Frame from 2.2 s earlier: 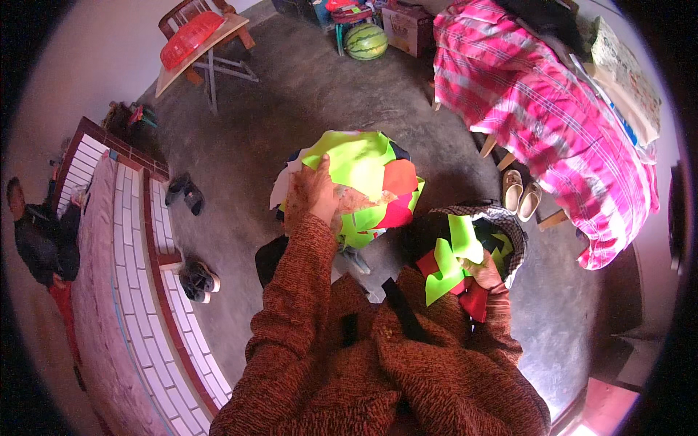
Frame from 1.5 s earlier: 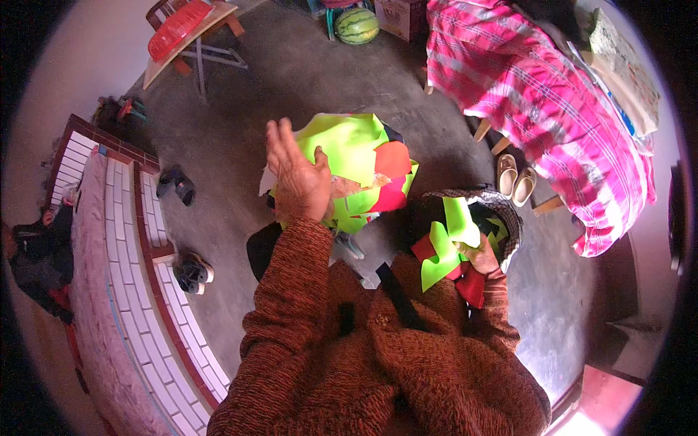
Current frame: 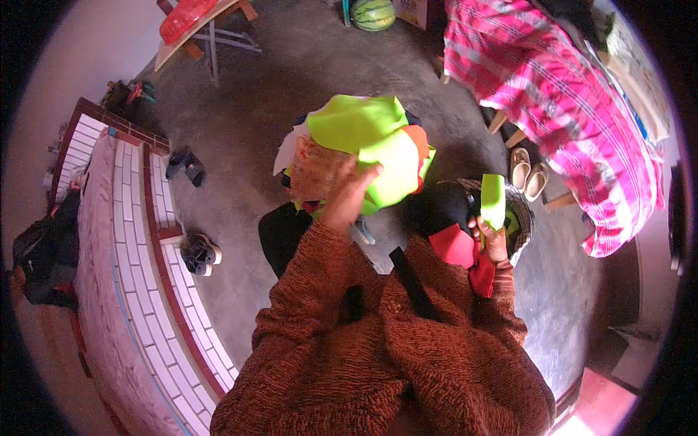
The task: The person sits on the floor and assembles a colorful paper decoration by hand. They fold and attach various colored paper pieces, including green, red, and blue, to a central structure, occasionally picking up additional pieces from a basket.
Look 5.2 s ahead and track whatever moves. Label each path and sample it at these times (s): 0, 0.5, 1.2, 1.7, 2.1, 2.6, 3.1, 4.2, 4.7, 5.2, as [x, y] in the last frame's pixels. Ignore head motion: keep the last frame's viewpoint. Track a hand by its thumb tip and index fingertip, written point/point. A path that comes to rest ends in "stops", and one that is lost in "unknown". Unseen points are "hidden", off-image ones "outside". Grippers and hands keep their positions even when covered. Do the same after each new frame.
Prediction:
neon green fabric scrap: [390, 169] [340, 133] [374, 135] stops
neon green tapered fabric scrap: [493, 199] [491, 200] [487, 199] [476, 203] [461, 214] [455, 210] [427, 183] [324, 161] [325, 154] [324, 164]
navy triangular fabric scrap: hidden hidden hidden hidden hidden hidden [471, 224] [453, 220] [456, 217] [457, 211]
left hand: [378, 165]/[380, 149] [296, 130]/[291, 123] [335, 139]/[324, 118] [432, 180]/[424, 153] [456, 205]/[448, 184] [438, 204]/[440, 194] [404, 171]/[402, 154] [318, 188]/[297, 165] [330, 178]/[311, 154] [431, 215]/[434, 187]
right hand: [480, 217]/[476, 218] [479, 218]/[477, 215] [473, 221]/[471, 217] [460, 223]/[465, 210] [456, 226]/[463, 216] [452, 227]/[462, 216] [458, 224]/[466, 223] [460, 222]/[467, 224] [472, 215]/[469, 219] [465, 223]/[463, 220]

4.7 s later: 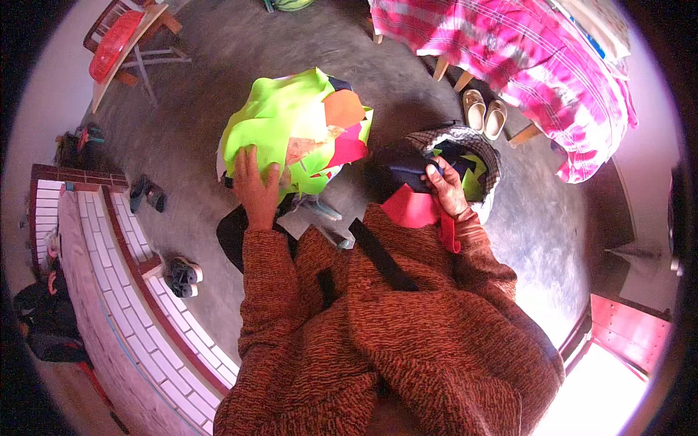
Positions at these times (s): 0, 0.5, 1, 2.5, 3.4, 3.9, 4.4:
navy triangular fabric scrap: [411, 173] [409, 167] [413, 176] [303, 134] [300, 140] stops
coral pink fabric strip: [410, 207] [410, 207] [410, 207] [410, 207] [410, 207] [403, 192] [375, 160]
left hand: [272, 166]/[248, 147] [380, 178]/[376, 148] [399, 175]/[394, 165] [296, 162]/[294, 157] [394, 201]/[382, 190] [378, 186]/[378, 182] [353, 145]/[354, 130]
right hand: [428, 167]/[427, 173] [423, 178]/[419, 175] [419, 180]/[418, 176] [424, 173]/[423, 175] [447, 169]/[425, 172] [471, 167]/[446, 165] [461, 175]/[443, 172]

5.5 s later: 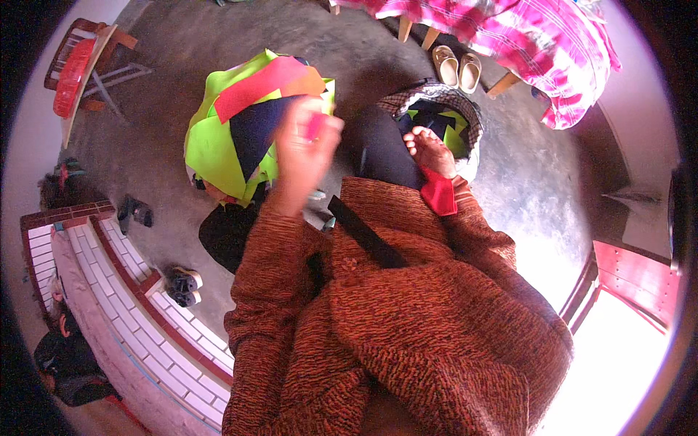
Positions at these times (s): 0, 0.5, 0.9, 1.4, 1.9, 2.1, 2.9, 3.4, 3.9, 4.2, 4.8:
red fabric scrap: [438, 193] [437, 197] [362, 141] [269, 167] [285, 165] [307, 163] [308, 154] [213, 85] [241, 93] [245, 89] [241, 94]
left hand: [336, 126]/[324, 108] [432, 198]/[437, 184] [349, 137]/[356, 128] [246, 158]/[248, 133] [268, 153]/[271, 142] [299, 155]/[298, 136] [296, 172]/[288, 149] [196, 106]/[186, 93] [219, 110]/[207, 102] [230, 100]/[213, 90] [255, 108]/[238, 92]
right hand: [426, 132]/[414, 130] [424, 130]/[414, 128] [440, 122]/[392, 117] [356, 233]/[334, 193] [349, 204]/[339, 197] [352, 174]/[324, 166] [335, 127]/[333, 125] [258, 45]/[263, 41] [267, 68]/[270, 56] [271, 65]/[273, 55] [443, 108]/[450, 100]

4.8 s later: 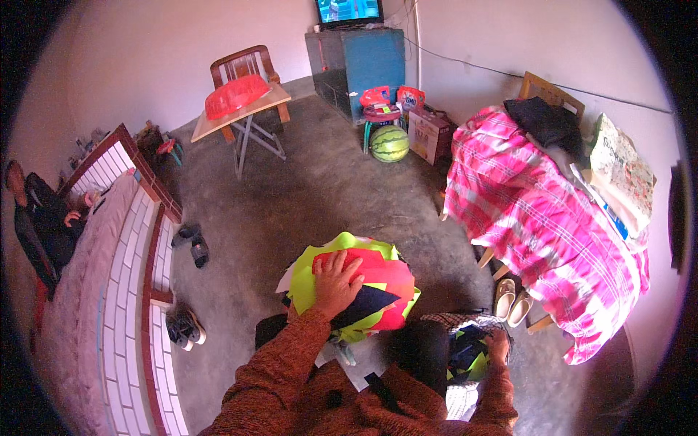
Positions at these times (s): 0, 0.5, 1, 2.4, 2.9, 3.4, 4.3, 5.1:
large neon green fabric piece: hidden hidden hidden hidden [461, 372] [472, 369] [474, 364] [479, 349]
bunch of dark and green fabric scraps: hidden hidden [455, 357] [455, 357] [468, 344] [478, 339] [485, 339] [503, 322]
left hand: [361, 278]/[358, 259] [352, 278]/[351, 259] [344, 279]/[341, 260] [353, 282]/[351, 263] [357, 279]/[354, 260] [362, 278]/[359, 259] stops
right hand: [485, 336]/[494, 331] [448, 372]/[477, 354] [438, 371]/[456, 351] [457, 353]/[456, 351] [487, 352]/[492, 345] [486, 362]/[494, 352] [501, 362]/[511, 353] [522, 344]/[521, 330]

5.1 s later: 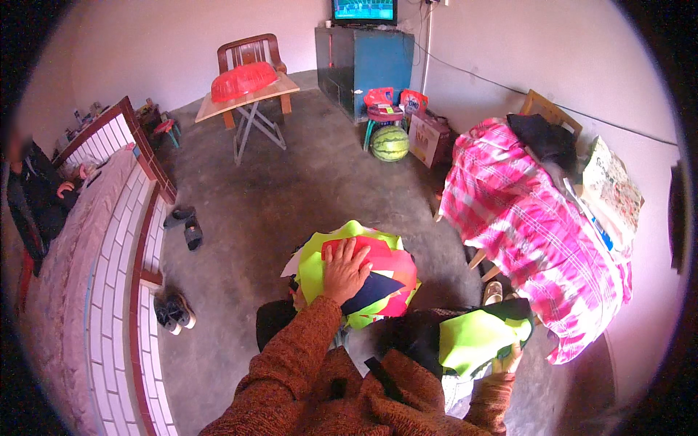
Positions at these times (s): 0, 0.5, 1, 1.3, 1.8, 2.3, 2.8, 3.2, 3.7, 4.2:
large neon green fabric piece: [473, 341] [433, 333] [421, 343] [419, 357] [429, 365] [429, 369] [424, 373] [426, 374] [422, 370] [429, 377]
bunch of dark and green fabric scraps: [496, 317] [476, 301] [448, 303] [447, 317] [426, 326] [421, 329] [419, 330] [420, 330] [419, 329] [424, 335]
left hand: [369, 265]/[366, 247] [368, 271]/[363, 250] [412, 337]/[413, 312] [423, 344]/[421, 334] [431, 365]/[439, 354] [429, 379]/[434, 369] [429, 366]/[430, 355] [434, 370]/[434, 360] [418, 381]/[421, 368] [414, 389]/[422, 384]
right hand: [513, 337]/[512, 325] [470, 333]/[473, 313] [455, 326]/[459, 306] [459, 331]/[456, 318] [454, 343]/[451, 333] [452, 344]/[449, 334] [446, 347]/[443, 340] [448, 346]/[444, 341] stops

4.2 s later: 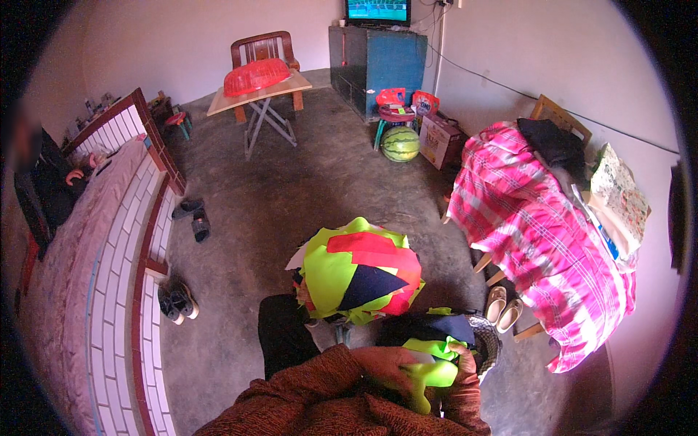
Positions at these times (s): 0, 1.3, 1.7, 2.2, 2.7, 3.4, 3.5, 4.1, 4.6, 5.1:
large neon green fabric piece: [428, 377] [344, 269] [343, 269] [346, 261] [342, 268] stops
bunch of dark and green fabric scraps: [425, 335] [420, 351] [422, 350] [423, 350] [422, 350] [427, 353] [428, 353] [428, 354] [422, 350] [418, 352]
long navy fabric piece: [454, 328] [453, 327] [456, 329] [455, 328] [453, 329] [452, 328] [453, 327] [446, 327] [443, 324] [430, 320]
left hand: [411, 389]/[420, 384] [327, 268]/[334, 251] [323, 264]/[319, 243] [370, 272]/[367, 248] [410, 291]/[407, 265] [434, 323]/[432, 312] [434, 322]/[431, 315] [441, 322]/[434, 310] [425, 321]/[433, 308] [412, 303]/[416, 296]

